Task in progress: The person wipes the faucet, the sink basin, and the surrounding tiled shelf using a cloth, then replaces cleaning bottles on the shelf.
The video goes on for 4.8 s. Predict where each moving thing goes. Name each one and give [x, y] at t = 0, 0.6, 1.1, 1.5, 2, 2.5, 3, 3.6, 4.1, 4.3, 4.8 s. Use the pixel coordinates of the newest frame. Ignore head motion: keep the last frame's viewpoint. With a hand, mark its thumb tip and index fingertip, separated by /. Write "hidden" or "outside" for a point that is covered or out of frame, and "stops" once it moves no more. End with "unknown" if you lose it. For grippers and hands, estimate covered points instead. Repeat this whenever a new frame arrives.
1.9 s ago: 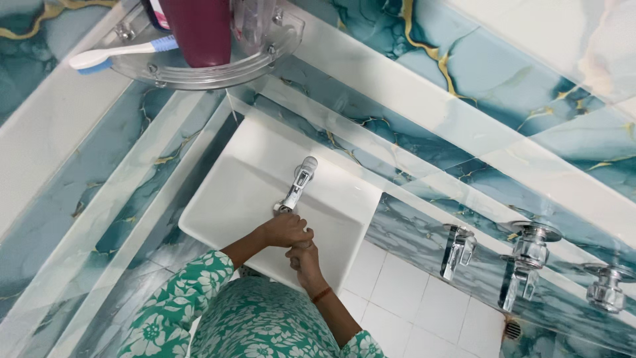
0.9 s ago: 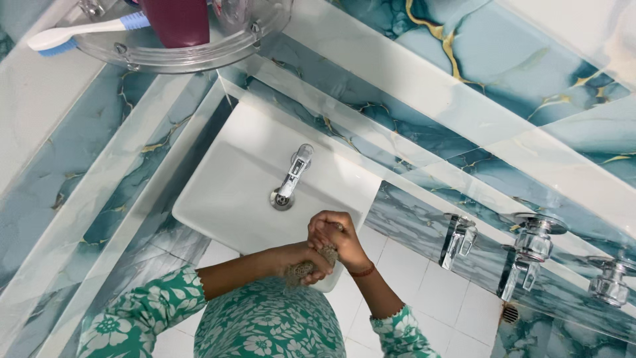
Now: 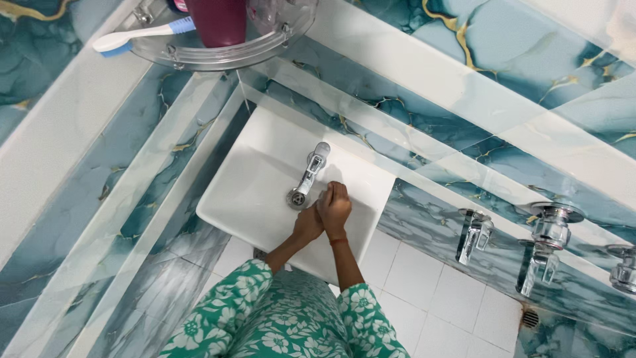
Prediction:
beige cleaning cloth: [326, 197] [313, 248] [312, 221] [316, 228] [322, 239] [324, 244] [311, 230] [350, 228] [363, 186] [316, 221] [275, 228]
left hand: [331, 216]/[321, 204] [332, 255]/[330, 256] [310, 231]/[309, 221] [307, 233]/[325, 221] [319, 234]/[330, 226] [330, 229]/[338, 220] [304, 236]/[298, 214] [341, 264]/[338, 227] [317, 244]/[315, 224] [307, 231]/[306, 212] [277, 227]/[285, 222]
right hand: [329, 186]/[329, 185] [336, 226]/[335, 218] [313, 227]/[318, 215] [308, 231]/[315, 221] [309, 248]/[311, 239] [319, 251]/[315, 246] [352, 239]/[350, 217] [340, 228]/[369, 204] [354, 198]/[369, 171] [319, 218]/[323, 200] [284, 249]/[286, 227]

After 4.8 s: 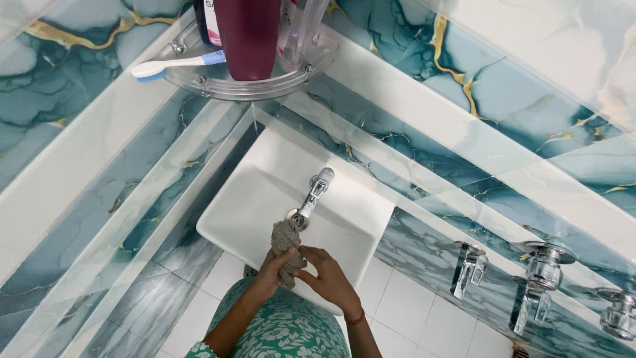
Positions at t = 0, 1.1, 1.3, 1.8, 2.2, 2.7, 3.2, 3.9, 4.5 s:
beige cleaning cloth: [287, 249] [365, 269] [401, 312] [343, 247] [337, 245] [359, 249] [376, 233] [385, 251] [396, 253]
left hand: [289, 247]/[296, 243] [286, 244]/[294, 241] [294, 242]/[300, 238] [333, 259]/[339, 230] [316, 228]/[324, 221] [341, 269]/[345, 256] [363, 254]/[373, 212] [347, 233]/[360, 220] [326, 205]/[318, 182]
right hand: [296, 270]/[298, 248] [378, 268]/[374, 255] [396, 287]/[390, 274] [355, 261]/[359, 260] [370, 257]/[376, 249] [390, 254]/[384, 238] [396, 262]/[386, 254] [427, 267]/[435, 248] [399, 256]/[417, 228]

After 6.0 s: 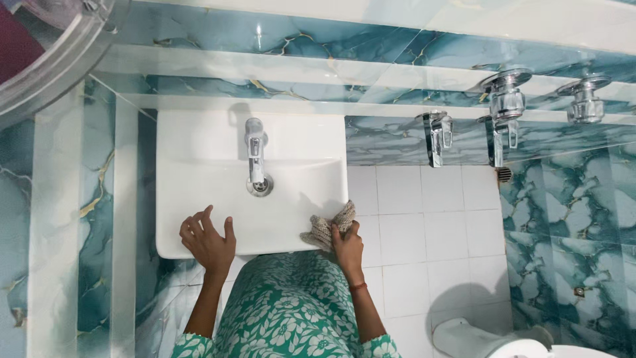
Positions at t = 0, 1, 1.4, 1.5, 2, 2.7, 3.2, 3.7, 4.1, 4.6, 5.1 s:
beige cleaning cloth: [330, 227] [324, 220] [276, 229] [247, 227] [254, 233] [299, 199] [239, 197] [285, 226] [269, 224] [217, 212] [225, 225]
left hand: [229, 220]/[209, 209] [194, 261]/[179, 248] [202, 269]/[182, 255] [197, 273]/[176, 256] [219, 255]/[203, 241] [219, 234]/[198, 226] [218, 234]/[199, 225] [218, 241]/[199, 228] [215, 244]/[201, 229] [216, 254]/[193, 236] [183, 301]/[172, 282]
right hand: [332, 224]/[349, 222] [290, 267]/[295, 237] [234, 251]/[229, 240] [207, 256]/[199, 242] [236, 272]/[232, 252] [287, 213]/[281, 188] [227, 217]/[213, 188] [298, 255]/[297, 238] [252, 255]/[242, 230] [183, 247]/[181, 209] [199, 245]/[185, 236]

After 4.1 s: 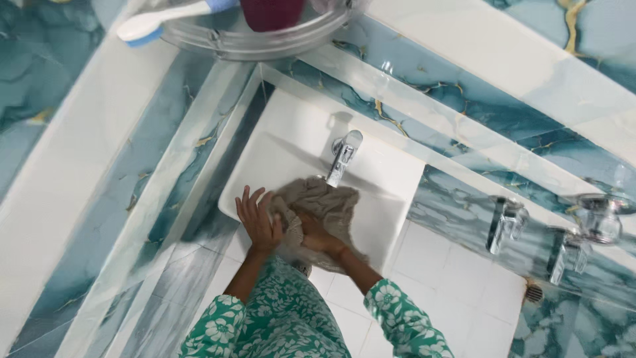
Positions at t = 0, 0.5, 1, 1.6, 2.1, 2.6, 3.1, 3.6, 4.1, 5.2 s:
beige cleaning cloth: [316, 217] [279, 186] [282, 200] [270, 198] [268, 163] [264, 163] [321, 205] [290, 188] [336, 200] [271, 184]
left hand: [276, 212]/[269, 194] [275, 221]/[262, 196] [227, 247]/[222, 226] [219, 245]/[218, 225] [224, 232]/[221, 214] [234, 220]/[230, 203] [237, 206]/[225, 189] [244, 197]/[240, 180] [246, 194]/[243, 179] [245, 205]/[238, 185]
right hand: [291, 237]/[290, 211] [237, 201]/[252, 169] [252, 206]/[246, 193] [231, 211]/[233, 187] [233, 172]/[236, 158] [241, 158]/[241, 140] [304, 222]/[308, 206] [255, 206]/[261, 181] [324, 203]/[330, 190] [270, 192]/[270, 188]

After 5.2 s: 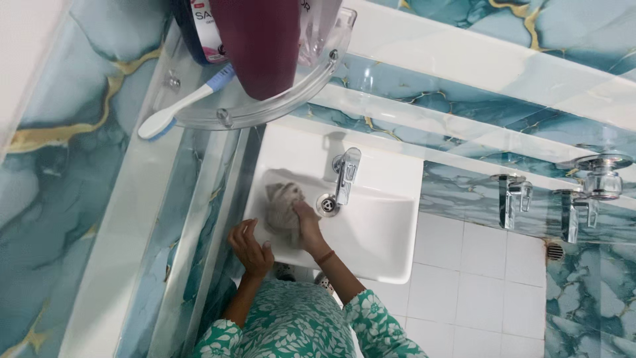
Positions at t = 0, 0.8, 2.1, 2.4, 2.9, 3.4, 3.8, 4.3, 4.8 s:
beige cleaning cloth: [283, 211] [275, 164] [363, 192] [360, 183] [355, 206] [336, 173] [350, 157] [335, 176] [343, 160]
right hand: [283, 218]/[283, 214] [253, 164]/[255, 145] [365, 199]/[358, 177] [356, 177]/[352, 161] [374, 197]/[365, 191] [339, 151]/[345, 144] [346, 169]/[349, 144] [338, 158]/[344, 148] [337, 175]/[341, 150]

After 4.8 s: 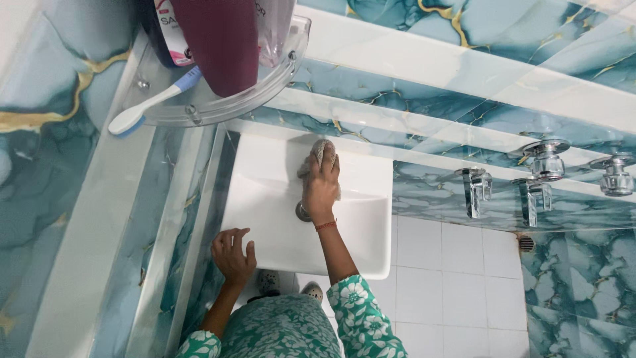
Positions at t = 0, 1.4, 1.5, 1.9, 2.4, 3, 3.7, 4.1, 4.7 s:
beige cleaning cloth: [316, 161] [307, 191] [309, 203] [298, 205] [320, 234] [333, 203] [335, 200] [331, 203] [333, 207]
right hand: [312, 176]/[313, 151] [312, 190]/[327, 181] [310, 188]/[316, 179] [323, 192]/[312, 179] [334, 223]/[331, 215] [332, 187]/[333, 171] [338, 189]/[332, 174] [321, 198]/[326, 185] [332, 194]/[331, 181]

